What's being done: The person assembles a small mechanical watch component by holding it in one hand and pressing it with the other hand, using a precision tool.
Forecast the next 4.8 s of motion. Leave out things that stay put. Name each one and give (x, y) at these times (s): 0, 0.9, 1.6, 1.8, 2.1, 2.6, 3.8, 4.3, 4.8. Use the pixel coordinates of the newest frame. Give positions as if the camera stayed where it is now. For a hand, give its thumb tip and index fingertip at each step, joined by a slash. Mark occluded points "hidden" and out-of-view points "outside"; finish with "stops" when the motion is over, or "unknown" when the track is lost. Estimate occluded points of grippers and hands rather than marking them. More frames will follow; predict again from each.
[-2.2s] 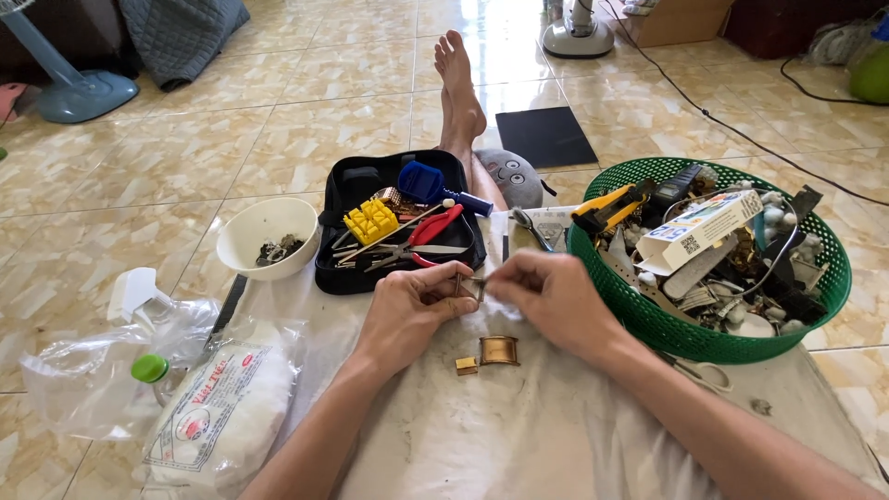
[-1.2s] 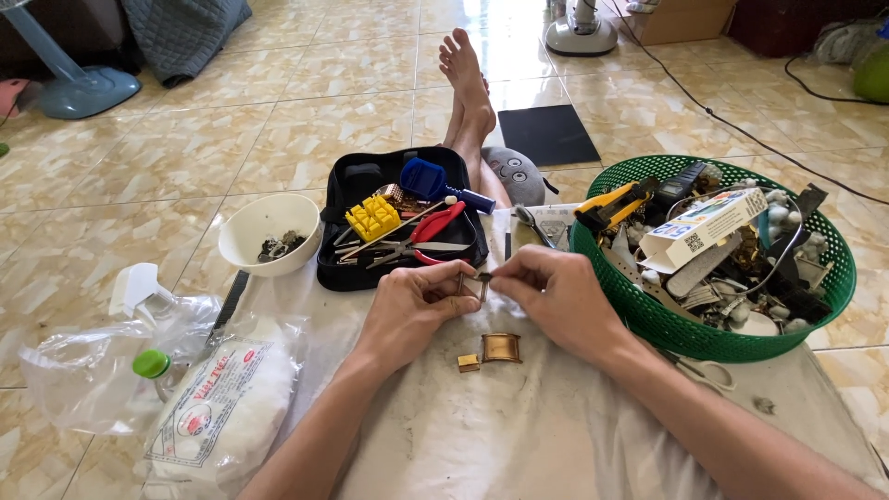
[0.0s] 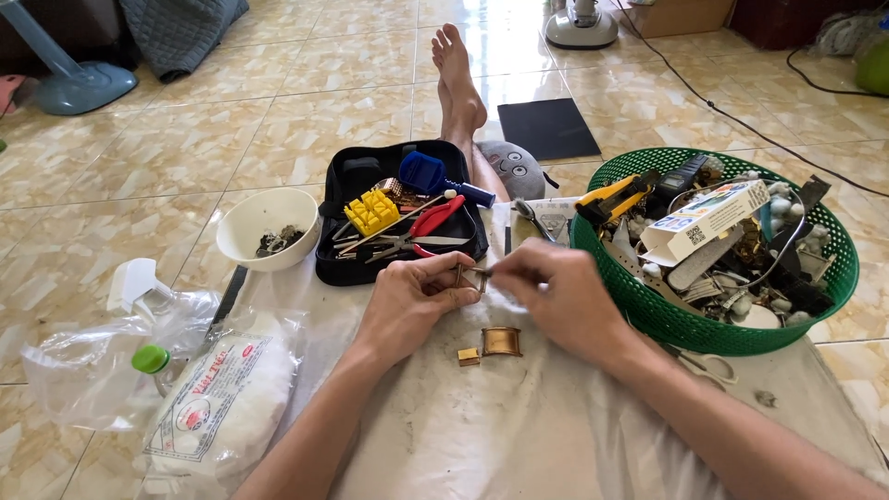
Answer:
small dark piece of sandpaper: (483, 272) (476, 283) (479, 273) (481, 278) (495, 258) (478, 285) (481, 270) stops
right hand: (493, 280)/(492, 277) (487, 283)/(482, 284) (492, 279)/(486, 275) (492, 281)/(487, 278) (508, 267)/(505, 260) (489, 284)/(485, 285) (496, 278)/(493, 274) (500, 278)/(495, 274) (501, 273)/(493, 273)

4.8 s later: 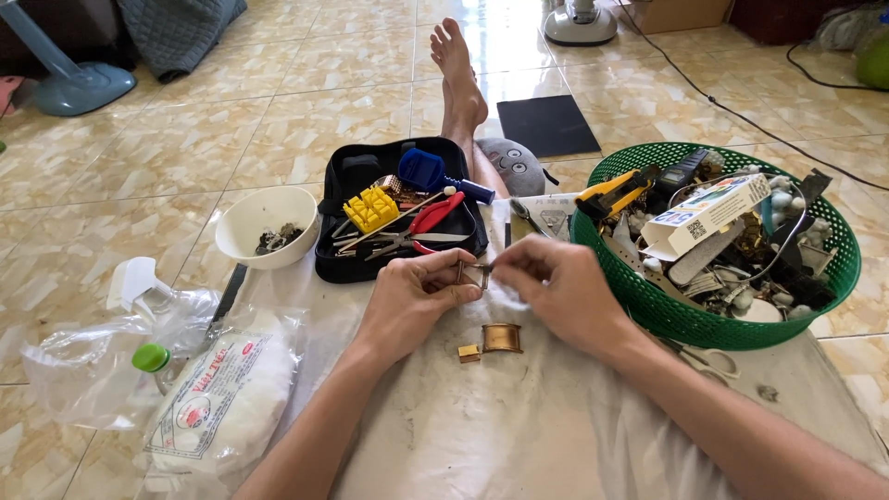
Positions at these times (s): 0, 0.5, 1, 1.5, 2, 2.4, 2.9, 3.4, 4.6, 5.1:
small dark piece of sandpaper: (486, 268) (480, 278) (484, 267) (485, 262) (492, 254) (489, 253) (491, 247) (488, 251) (483, 257) (483, 259)
left hand: (480, 298)/(481, 265) (478, 298)/(479, 268) (477, 297)/(479, 268) (477, 300)/(479, 268) (477, 288)/(478, 255) (477, 280)/(480, 248) (473, 273)/(472, 247) (489, 313)/(481, 244) (479, 288)/(478, 247) (481, 294)/(485, 254)
right hand: (502, 270)/(493, 270) (495, 284)/(491, 282) (498, 272)/(494, 270) (498, 273)/(497, 268) (506, 262)/(502, 255) (502, 260)/(495, 252) (503, 256)/(497, 247) (503, 257)/(499, 247) (497, 264)/(493, 258) (497, 263)/(493, 261)

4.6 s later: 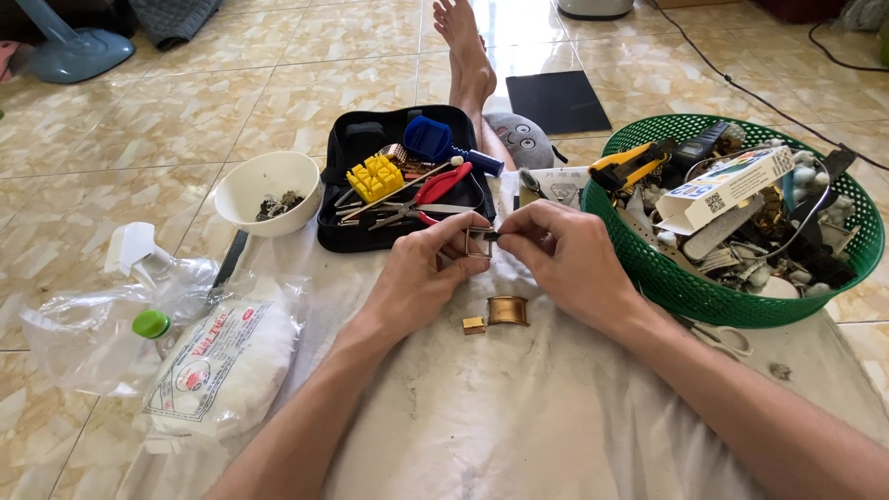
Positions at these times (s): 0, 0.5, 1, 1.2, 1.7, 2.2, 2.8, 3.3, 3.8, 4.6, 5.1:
right hand: (505, 243)/(502, 237) (506, 242)/(502, 240) (497, 253)/(497, 245) (504, 246)/(500, 238) (502, 247)/(500, 243) (501, 248)/(497, 242) (502, 253)/(497, 251) (505, 252)/(502, 245) (507, 249)/(525, 231) (509, 256)/(533, 250) (505, 249)/(532, 246)

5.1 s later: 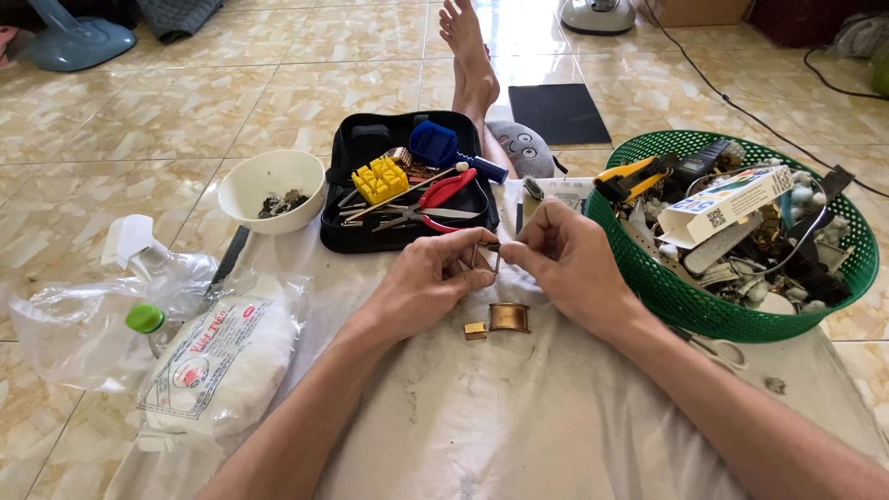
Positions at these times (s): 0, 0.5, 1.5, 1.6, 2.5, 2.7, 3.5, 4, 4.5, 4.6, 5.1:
small dark piece of sandpaper: (493, 246) (495, 241) (497, 238) (497, 236) (507, 226) (508, 227) (495, 241) (491, 250) (492, 246) (491, 262) (494, 252)
left hand: (488, 283)/(498, 243) (487, 273)/(493, 229) (491, 275)/(495, 250) (486, 265)/(495, 247) (499, 292)/(495, 242) (494, 282)/(490, 243) (486, 271)/(486, 239) (486, 274)/(484, 245) (488, 281)/(489, 249) (487, 276)/(489, 246) (485, 272)/(487, 242)
right hand: (506, 253)/(533, 251) (509, 250)/(530, 242) (511, 241)/(528, 236) (512, 240)/(529, 235) (528, 229)/(546, 227) (524, 230)/(543, 228) (508, 253)/(501, 237) (503, 251)/(497, 245) (505, 254)/(502, 250) (505, 265)/(498, 260) (504, 265)/(504, 252)

